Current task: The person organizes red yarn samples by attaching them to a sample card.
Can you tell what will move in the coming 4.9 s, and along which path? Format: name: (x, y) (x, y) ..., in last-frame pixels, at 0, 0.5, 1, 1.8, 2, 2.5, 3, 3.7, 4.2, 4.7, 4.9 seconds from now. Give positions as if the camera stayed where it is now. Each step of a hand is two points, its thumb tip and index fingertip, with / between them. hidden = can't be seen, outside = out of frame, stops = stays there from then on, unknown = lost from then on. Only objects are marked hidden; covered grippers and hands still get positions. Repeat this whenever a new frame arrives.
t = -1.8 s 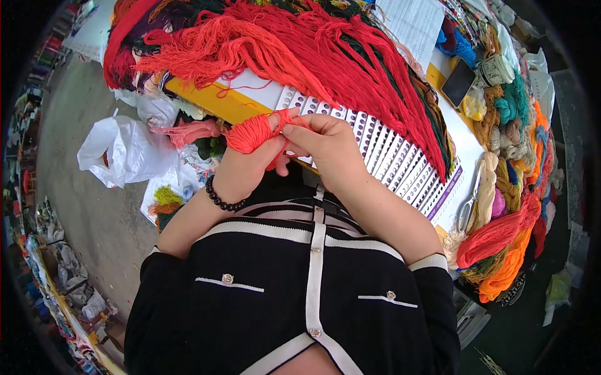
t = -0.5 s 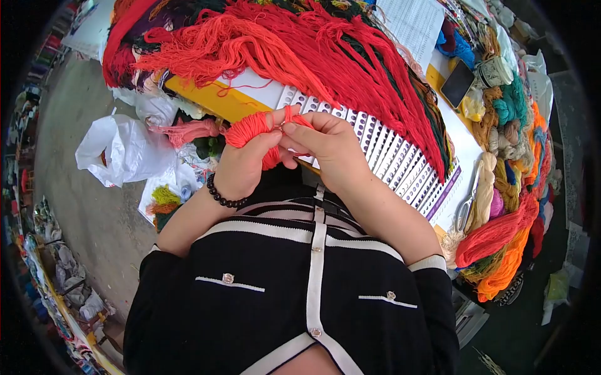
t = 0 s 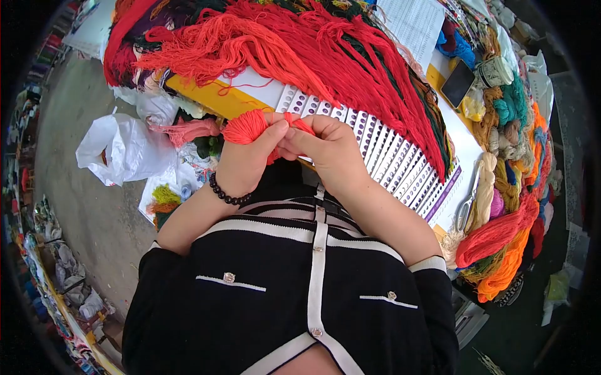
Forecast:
thick coral-red yarn skein: (246, 128) (245, 123) (255, 129) (247, 127) (252, 129) (248, 130) (249, 131) (194, 140) (154, 156) (255, 173) (290, 187)
thin bunch of coral-red yarn strands: (302, 126) (308, 113) (308, 123) (313, 115) (304, 125) (310, 125) (313, 123) (413, 132) (418, 156) (391, 177) (403, 187)
left hand: (280, 125)/(292, 120) (266, 124)/(286, 110) (285, 145)/(300, 116) (272, 135)/(292, 115) (279, 138)/(293, 113) (277, 138)/(296, 114) (280, 142)/(300, 118) (116, 122)/(119, 104) (81, 148)/(81, 140) (300, 147)/(324, 146) (310, 147)/(326, 181)
right hand: (290, 132)/(288, 136) (335, 109)/(323, 109) (294, 133)/(287, 137) (316, 116)/(305, 126) (289, 131)/(284, 139) (296, 133)/(288, 137) (298, 130)/(290, 133) (501, 141)/(497, 138) (521, 163)/(517, 160) (307, 186)/(303, 176) (320, 192)/(314, 182)

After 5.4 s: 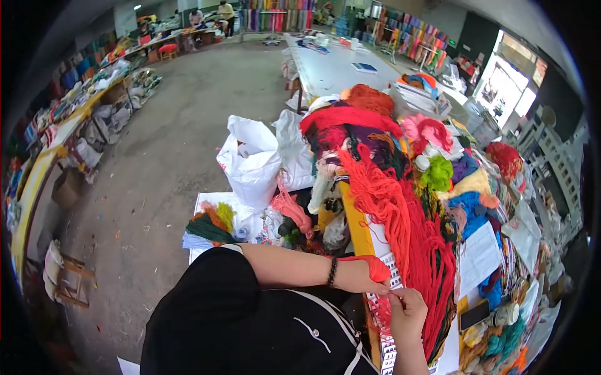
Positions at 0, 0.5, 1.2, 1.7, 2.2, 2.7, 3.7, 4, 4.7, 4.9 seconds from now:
thick coral-red yarn skein: (376, 269) (353, 266) (339, 266) (395, 225) (403, 268) (403, 270) (406, 276) (390, 265) (372, 244) (354, 213)
thin bunch of coral-red yarn strands: (381, 311) (373, 309) (377, 308) (412, 334) (431, 346) (428, 344) (412, 312) (403, 289) (403, 259) (386, 241)
left hand: (385, 293)/(380, 291) (367, 292)/(365, 283) (350, 294)/(358, 287) (414, 243)/(421, 242) (414, 280)/(409, 285) (408, 292)/(410, 287) (413, 294)/(423, 287) (411, 260)/(412, 263) (397, 223)/(399, 225) (380, 175)/(381, 176)
right hand: (394, 298)/(395, 297) (378, 288)/(376, 290) (440, 318)/(436, 306) (485, 330)/(485, 327) (410, 296)/(404, 302) (411, 294)/(405, 301) (420, 297)/(417, 296) (412, 297)/(409, 297) stops

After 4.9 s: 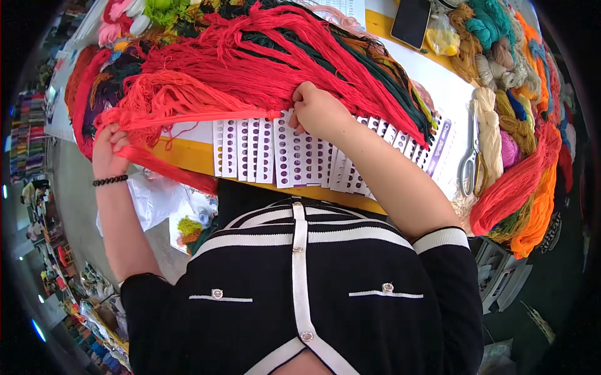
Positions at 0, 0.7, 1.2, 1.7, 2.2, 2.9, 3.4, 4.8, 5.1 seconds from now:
thick coral-red yarn skein: (150, 161) (157, 177) (175, 188) (171, 194) (165, 195) (180, 191) (168, 187) (183, 186) (187, 186)
thin bunch of coral-red yarn strands: (197, 116) (185, 122) stops
thin bunch of coral-red yarn strands: hidden hidden hidden hidden hidden (203, 181) (211, 156) (215, 172) (217, 172)
left hand: (110, 124)/(109, 125) (172, 183)/(180, 156) (201, 201)/(206, 166) (194, 187)/(204, 174) (180, 184)/(193, 173) (200, 193)/(208, 165) (184, 192)/(191, 163) (200, 192)/(211, 160) (206, 193)/(216, 161)
right hand: (301, 106)/(298, 104) (225, 160)/(225, 154) (203, 185)/(200, 188) (206, 190)/(201, 188) (209, 181)/(203, 181) (200, 190)/(197, 194) (224, 147)/(216, 146) (209, 186)/(205, 187) (209, 187)/(205, 185)

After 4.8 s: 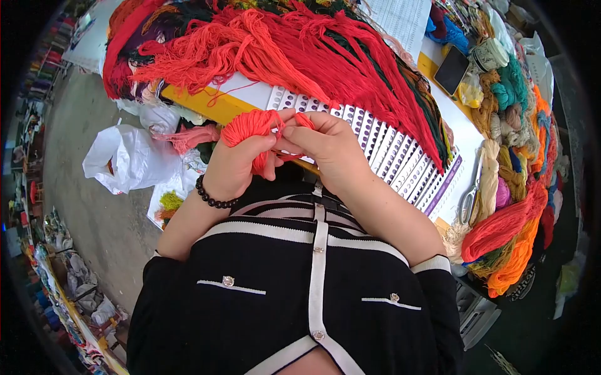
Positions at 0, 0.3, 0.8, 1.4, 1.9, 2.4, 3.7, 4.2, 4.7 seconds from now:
thick coral-red yarn skein: (249, 127) (251, 128) (247, 126) (253, 128) (257, 134) (254, 133) (193, 139) (186, 132) (159, 154)
thin bunch of coral-red yarn strands: (303, 120) (300, 123) (301, 114) (307, 123) (304, 126) (302, 127) (357, 108) (386, 130) (408, 148)
left hand: (271, 136)/(286, 114) (274, 141)/(289, 117) (263, 138)/(281, 112) (272, 137)/(289, 116) (281, 149)/(296, 121) (276, 146)/(294, 122) (137, 119)/(147, 101) (123, 112)/(125, 109) (92, 151)/(93, 147)
right hand: (290, 131)/(283, 131) (287, 133)/(278, 132) (303, 121)/(296, 125) (294, 132)/(284, 133) (290, 137)/(284, 139) (292, 135)/(286, 137) (404, 118)/(397, 116) (490, 151)/(488, 154) (521, 156)/(518, 156)

